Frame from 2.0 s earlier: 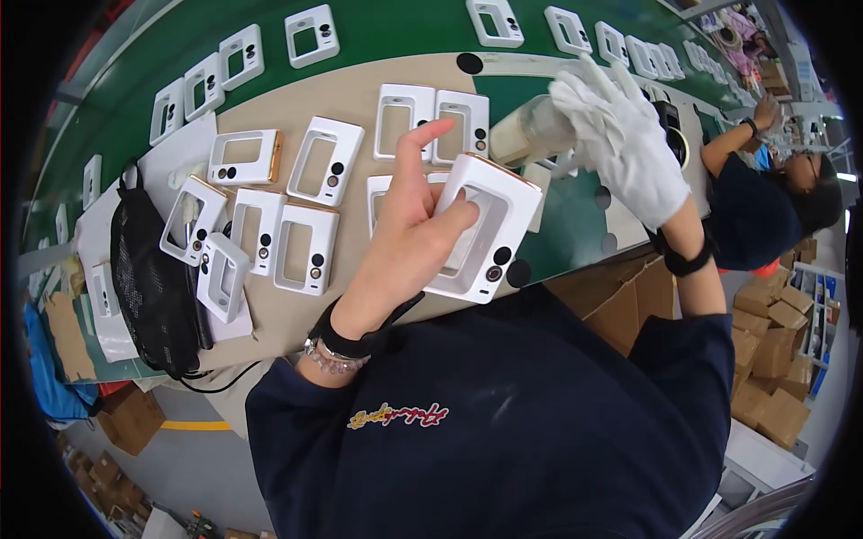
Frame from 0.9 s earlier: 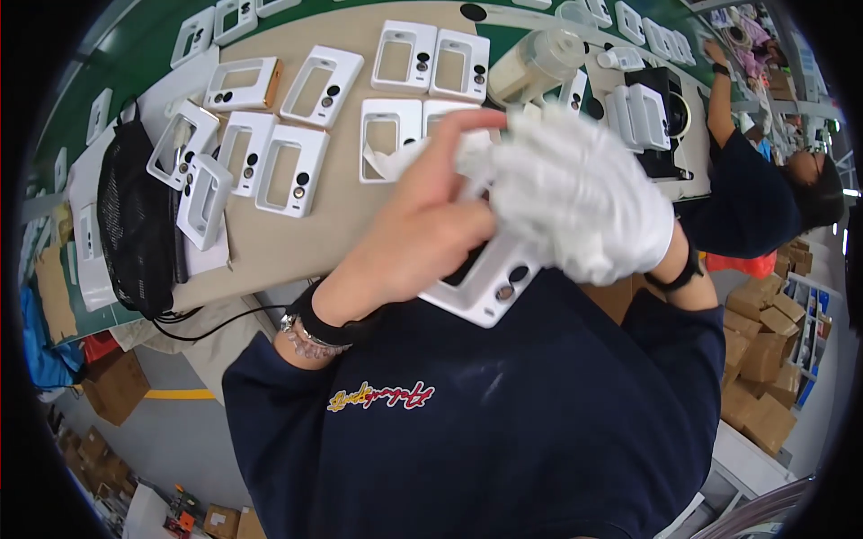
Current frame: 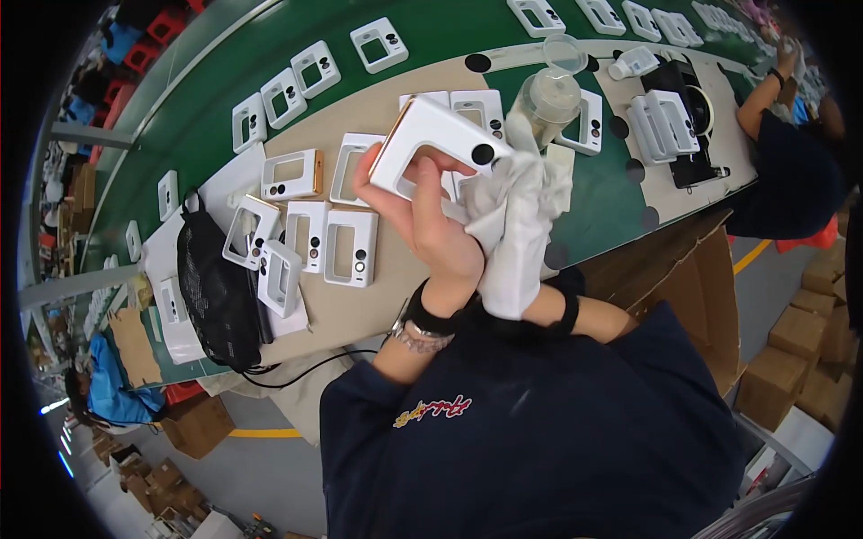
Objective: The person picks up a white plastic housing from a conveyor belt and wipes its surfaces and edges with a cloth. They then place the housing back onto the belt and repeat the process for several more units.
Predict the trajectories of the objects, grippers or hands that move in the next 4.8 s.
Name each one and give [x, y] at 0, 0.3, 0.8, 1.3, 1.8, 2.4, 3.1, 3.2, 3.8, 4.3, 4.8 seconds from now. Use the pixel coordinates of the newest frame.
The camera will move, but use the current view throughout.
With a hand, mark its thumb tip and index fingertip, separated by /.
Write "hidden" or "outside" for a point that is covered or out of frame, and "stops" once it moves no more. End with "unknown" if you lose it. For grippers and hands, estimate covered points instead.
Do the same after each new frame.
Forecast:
white plastic housing: [431, 151] [428, 186] [445, 167] [472, 17] [493, 22] stops
white plastic housing: [379, 44] [379, 44] [379, 44] [379, 44] [451, 29] [378, 239] [443, 167] [469, 150] [427, 271] [495, 7] [523, 15]
white wiping cloth: [519, 195] [486, 238] [505, 170] [627, 238] [661, 145] [485, 191] [536, 179] [559, 170] [447, 203] [604, 200] [643, 230]
left hand: [440, 173]/[396, 143] [387, 170]/[437, 138] [336, 157]/[417, 102] [473, 4]/outside [432, 38]/[417, 18] [411, 225]/[403, 152] [434, 168]/[438, 135] [396, 159]/[443, 129] [350, 199]/[426, 149] outside [411, 18]/[387, 7]
right hand: [524, 193]/[500, 178] [483, 242]/[460, 198] [491, 196]/[480, 143] [650, 208]/[645, 215] [700, 178]/[693, 133] [489, 198]/[449, 150] [482, 167]/[517, 113] [490, 194]/[518, 135] [427, 246]/[377, 183] [640, 202]/[599, 178] [663, 207]/[637, 203]

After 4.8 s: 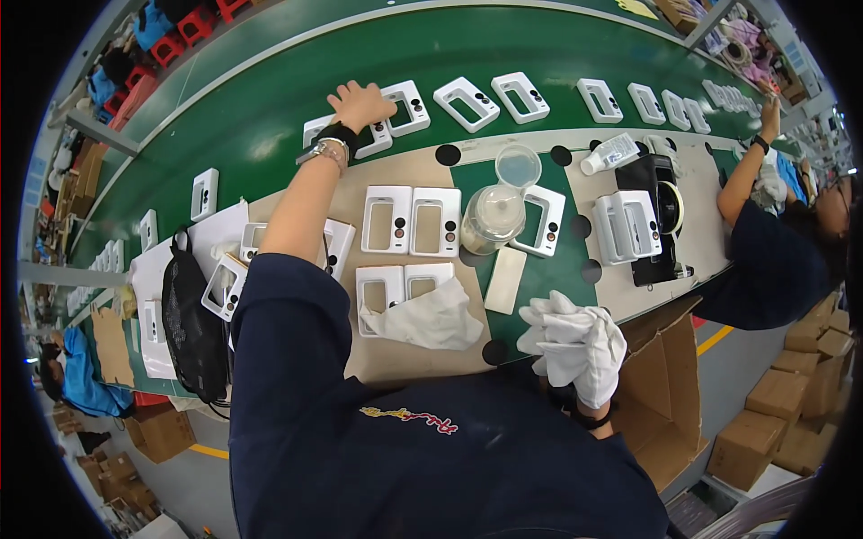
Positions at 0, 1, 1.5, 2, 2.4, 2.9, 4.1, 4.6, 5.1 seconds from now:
white plastic housing: [403, 108] [417, 385] [379, 272] [396, 279] [340, 285] [334, 309] [349, 151] stops
white plastic housing: [318, 133] [318, 133] [318, 133] [318, 133] [318, 133] [318, 133] [411, 127] [449, 239] [371, 269]
white wiping cloth: [573, 344] [385, 353] [417, 345] [415, 321] [361, 351] [396, 335] [582, 315] [516, 281] [416, 341]
left hand: [395, 96]/[376, 81] [385, 354]/[387, 306] [342, 291]/[298, 277] [370, 307]/[335, 274] [292, 285]/[345, 250] [262, 315]/[296, 251] [449, 94]/[435, 64] [436, 217]/[411, 143] [332, 283]/[305, 254]
right hand: [596, 324]/[574, 315] [396, 369]/[356, 357] [403, 327]/[413, 283] [429, 262]/[390, 260] [358, 375]/[327, 351] [400, 337]/[405, 290] [602, 315]/[604, 300] [519, 315]/[527, 273] [424, 343]/[417, 318]

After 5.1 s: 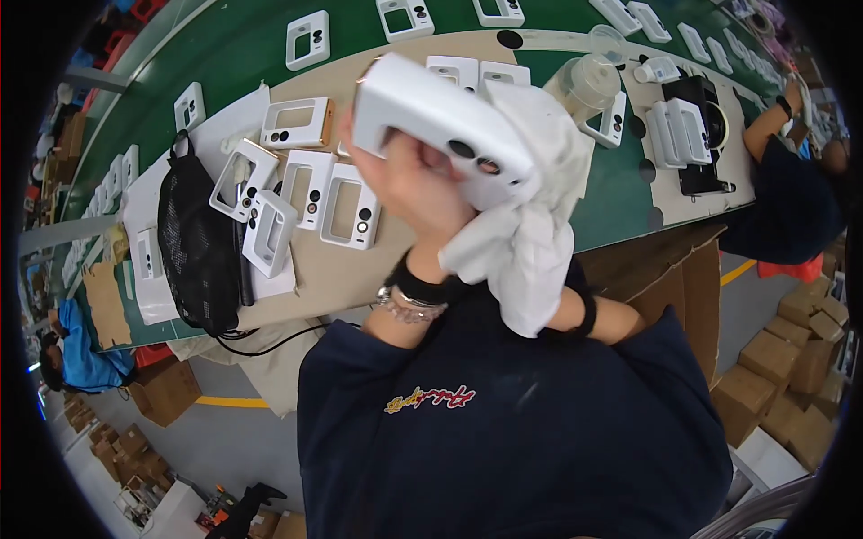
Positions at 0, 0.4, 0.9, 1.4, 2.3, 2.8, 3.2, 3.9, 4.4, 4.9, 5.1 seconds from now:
white plastic housing: [442, 132] [472, 157] [514, 208] [417, 155] [445, 1] stops
white plastic housing: [307, 40] [307, 40] [307, 40] [307, 40] [368, 10] [471, 162] [521, 195] [499, 151] [412, 36] outside outside
white plastic housing: [189, 105] [189, 105] [189, 105] [189, 105] [189, 105] [189, 105] [189, 105] [189, 105] [189, 105] [189, 105] [267, 53]
white wiping cloth: [526, 195] [567, 146] [572, 143] [506, 214] [645, 163] [558, 128] [524, 121] [597, 151] [507, 156] [644, 197] [653, 179]
left hand: [426, 120]/[385, 90] [441, 143]/[407, 103] [489, 186]/[453, 90] [409, 115]/[427, 101] [360, 10]/outside [463, 159]/[406, 88] [486, 154]/[445, 101] [488, 144]/[500, 104] [449, 2]/outside outside [275, 42]/[249, 43]
right hand: [539, 195]/[527, 169] [551, 136]/[547, 115] [548, 166]/[552, 124] [493, 212]/[486, 170] [615, 167]/[613, 103] [518, 149]/[513, 102] [539, 157]/[539, 94] [542, 143]/[547, 93] [545, 168]/[530, 134] [676, 194]/[659, 160] [673, 178]/[658, 147]

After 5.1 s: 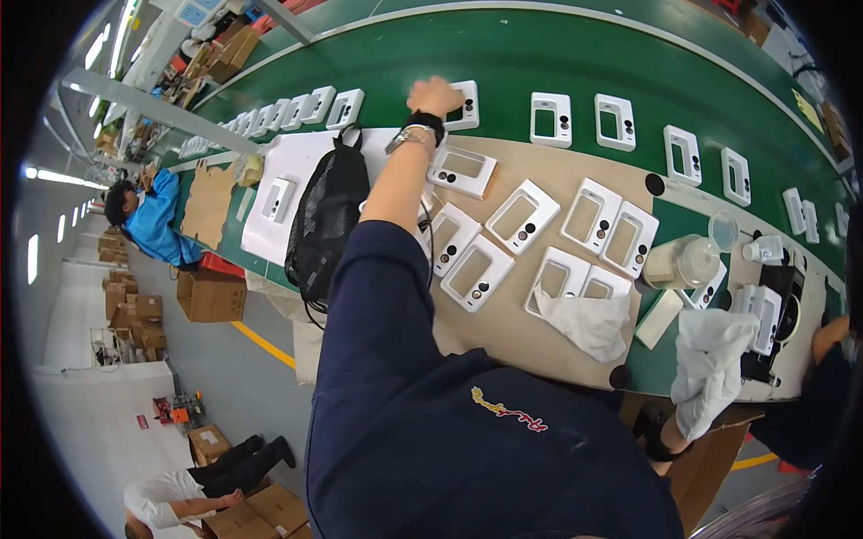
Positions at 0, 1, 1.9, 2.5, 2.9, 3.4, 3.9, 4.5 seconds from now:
white plastic housing: [460, 105] [614, 359] [625, 288] [605, 294] [583, 273] [587, 325] [587, 126] [625, 133]
white wiping cloth: [708, 357] [611, 311] [648, 318] [625, 352] [614, 347] [655, 294] [656, 360] [677, 364]
left hand: [466, 91]/[443, 78] [600, 329]/[615, 259] [609, 285]/[584, 243] [598, 270]/[589, 225] [580, 282]/[609, 253] [573, 283]/[622, 270] [611, 113]/[571, 87] [404, 104]/[392, 94]
right hand: [722, 363]/[725, 331] [592, 323]/[598, 298] [667, 292]/[653, 266] [661, 327]/[651, 277] [585, 336]/[597, 312] [636, 284]/[637, 261] [665, 352]/[654, 336] [702, 354]/[695, 326]

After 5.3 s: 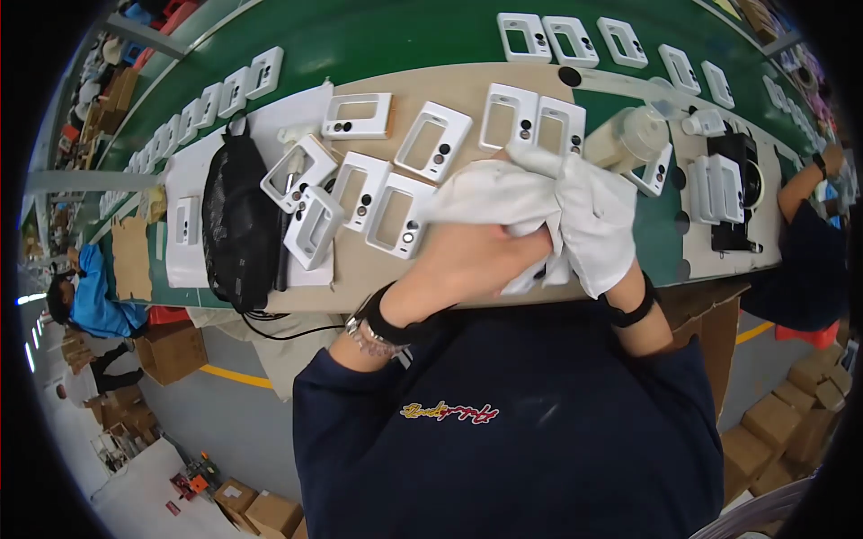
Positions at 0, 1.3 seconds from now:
white plastic housing: [533, 249] [533, 190]
white wiping cloth: [539, 202] [591, 215]
left hand: [537, 210]/[525, 172] [502, 193]/[501, 139]
right hand: [553, 186]/[543, 164] [576, 197]/[586, 161]

